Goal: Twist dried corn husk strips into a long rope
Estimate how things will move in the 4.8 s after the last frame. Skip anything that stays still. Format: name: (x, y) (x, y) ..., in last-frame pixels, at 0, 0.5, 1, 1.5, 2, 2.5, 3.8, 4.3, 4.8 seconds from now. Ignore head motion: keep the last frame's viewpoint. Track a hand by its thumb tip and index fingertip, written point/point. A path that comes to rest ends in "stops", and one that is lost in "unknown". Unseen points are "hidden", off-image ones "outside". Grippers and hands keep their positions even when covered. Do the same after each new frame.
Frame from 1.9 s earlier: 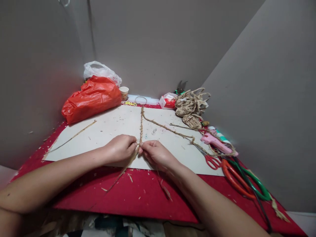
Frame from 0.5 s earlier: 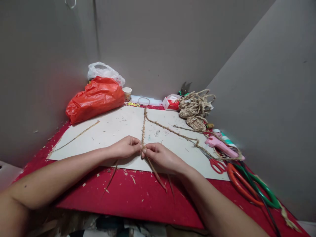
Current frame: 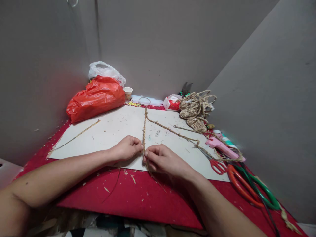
braided corn husk rope: (144, 132) (143, 131) (143, 129) (143, 130) (143, 131) (141, 132) (138, 134) (140, 146) (143, 159)
single dried corn husk strip: (76, 137) (76, 137) (76, 137) (76, 137) (76, 137) (76, 137) (76, 137) (76, 137) (87, 138)
left hand: (145, 148)/(142, 154) (147, 148)/(142, 153) (147, 146)/(143, 154) (148, 148)/(144, 154) (141, 151)/(137, 156) (142, 173)/(140, 175) (139, 153)/(140, 155) unknown
right hand: (145, 155)/(146, 163) (137, 156)/(143, 168) (144, 142)/(145, 152) (141, 146)/(148, 157) (141, 147)/(143, 156) (140, 150)/(141, 156) (134, 128)/(138, 129) (89, 127)/(96, 130) (91, 115)/(94, 117)

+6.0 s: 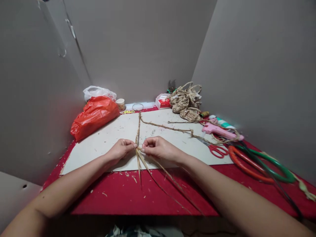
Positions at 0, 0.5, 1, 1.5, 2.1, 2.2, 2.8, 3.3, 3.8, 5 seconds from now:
braided corn husk rope: (138, 132) (138, 131) (139, 131) (135, 132) (130, 134) stops
single dried corn husk strip: (169, 176) (172, 180) (167, 173) (186, 197) hidden hidden hidden hidden hidden hidden
left hand: (139, 145)/(136, 151) (140, 145)/(137, 152) (141, 146)/(137, 152) (139, 146)/(138, 152) (136, 150)/(134, 151) (136, 148)/(133, 149) (135, 150)/(133, 148) (136, 150)/(135, 150) (132, 148)/(133, 150) (124, 145)/(128, 147)
right hand: (141, 150)/(145, 152) (141, 148)/(141, 148) (141, 149)/(143, 152) (137, 151)/(138, 158) (129, 156)/(133, 166) (133, 147)/(137, 155) (130, 147)/(136, 158) (131, 152)/(141, 159) (132, 152)/(139, 157) (130, 152)/(131, 155)

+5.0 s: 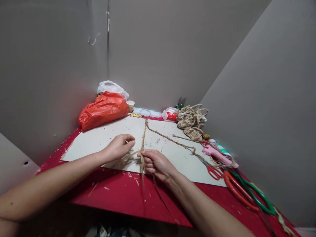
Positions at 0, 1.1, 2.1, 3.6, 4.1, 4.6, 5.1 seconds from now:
left hand: (137, 144)/(137, 147) (142, 155)/(139, 160) (142, 151)/(139, 157) (146, 171)/(141, 172) (141, 155)/(142, 162) (141, 156)/(138, 161) (140, 155)/(138, 163)
right hand: (140, 153)/(140, 156) (146, 159)/(150, 166) (147, 145)/(146, 152) (140, 153)/(141, 159) (141, 156)/(142, 163) (142, 158)/(144, 165) (139, 161)/(141, 171)

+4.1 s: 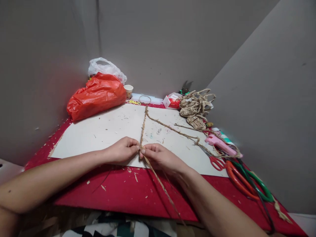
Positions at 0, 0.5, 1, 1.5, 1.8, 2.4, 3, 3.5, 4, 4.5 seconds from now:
left hand: (141, 149)/(142, 157) (141, 151)/(138, 157) (140, 150)/(138, 158) (143, 150)/(138, 155) (144, 149)/(138, 155) (139, 153)/(136, 159) (143, 169)/(139, 168) (142, 147)/(139, 157) (141, 151)/(137, 157) (142, 149)/(136, 156)
right hand: (141, 151)/(142, 158) (142, 153)/(144, 161) (138, 157)/(142, 167) (136, 173)/(144, 185) (144, 142)/(143, 150) (140, 150)/(145, 159) (139, 150)/(140, 158) (140, 148)/(140, 157) (144, 153)/(148, 163) (139, 159)/(143, 170)

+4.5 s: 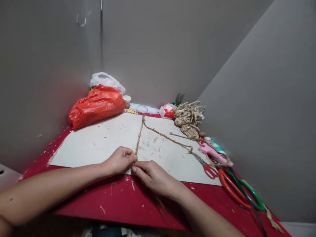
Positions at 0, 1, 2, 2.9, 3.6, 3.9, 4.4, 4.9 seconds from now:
braided corn husk rope: (140, 135) (137, 127) (149, 117) (148, 127) (147, 129) (147, 131) stops
left hand: (140, 157)/(133, 164) (132, 148)/(128, 154) (143, 113)/(141, 119) (148, 122)/(144, 127) (146, 126)/(144, 129) (145, 128)/(145, 131) (146, 130)/(147, 133) (145, 132)/(147, 133)
right hand: (136, 167)/(140, 177) (145, 107)/(147, 109) (155, 115)/(157, 116) (148, 125)/(150, 124) (148, 129)/(147, 128) (149, 130)/(147, 129) stops

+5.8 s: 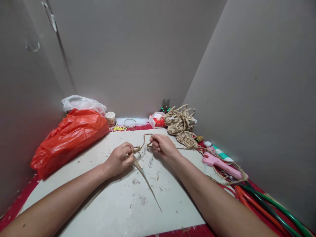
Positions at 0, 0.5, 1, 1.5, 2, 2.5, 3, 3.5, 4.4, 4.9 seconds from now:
braided corn husk rope: (143, 145) (146, 130) (137, 151) (137, 152) (135, 146) (134, 146) (135, 151) (140, 151) (141, 146) (141, 144)
left hand: (131, 155)/(131, 159) (119, 140)/(117, 144) (133, 156)/(136, 160) (139, 162)/(136, 167) (134, 157)/(136, 159) (132, 156)/(132, 159) (133, 161)/(135, 163) (135, 160)/(136, 161) (143, 154)/(145, 158) unknown
right hand: (152, 136)/(153, 140) (199, 123)/(203, 122) (141, 149)/(134, 141) (142, 151)/(140, 154) (139, 147)/(143, 152) (141, 143)/(136, 145) (135, 153)/(135, 156) (143, 152)/(147, 154) (143, 134)/(147, 135) (134, 128)/(135, 132)

